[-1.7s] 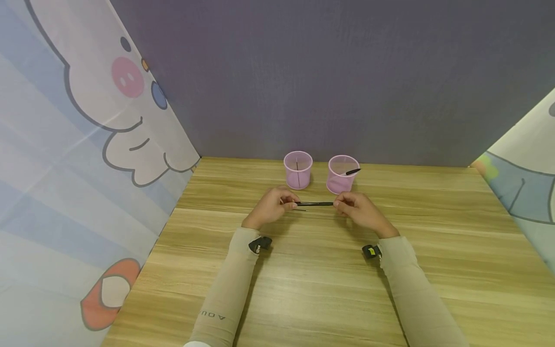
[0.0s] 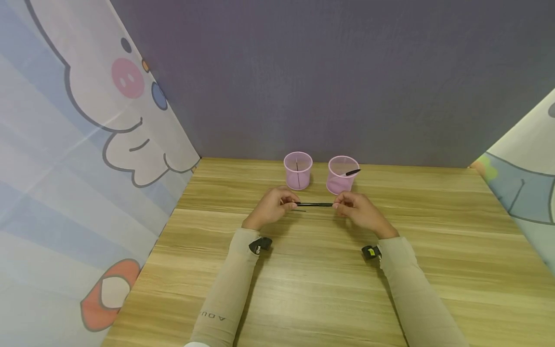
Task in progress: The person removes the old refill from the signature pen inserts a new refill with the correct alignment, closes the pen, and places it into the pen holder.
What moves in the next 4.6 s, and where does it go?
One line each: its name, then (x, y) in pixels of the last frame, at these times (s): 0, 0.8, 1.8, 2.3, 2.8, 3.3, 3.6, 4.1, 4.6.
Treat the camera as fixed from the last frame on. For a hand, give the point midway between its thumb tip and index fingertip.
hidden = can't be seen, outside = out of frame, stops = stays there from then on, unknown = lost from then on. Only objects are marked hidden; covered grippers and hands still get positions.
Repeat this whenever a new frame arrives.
black signature pen: (315, 204) (315, 204) (315, 202) (315, 197) (319, 193) (320, 190) (322, 186) (350, 168) (353, 171)
left hand: (298, 207) (298, 205) (299, 202) (298, 195) (299, 193) (300, 190) (299, 187) (285, 187) (276, 184)
right hand: (336, 209) (336, 210) (338, 207) (339, 203) (345, 196) (348, 192) (351, 186) (378, 171) (376, 168)

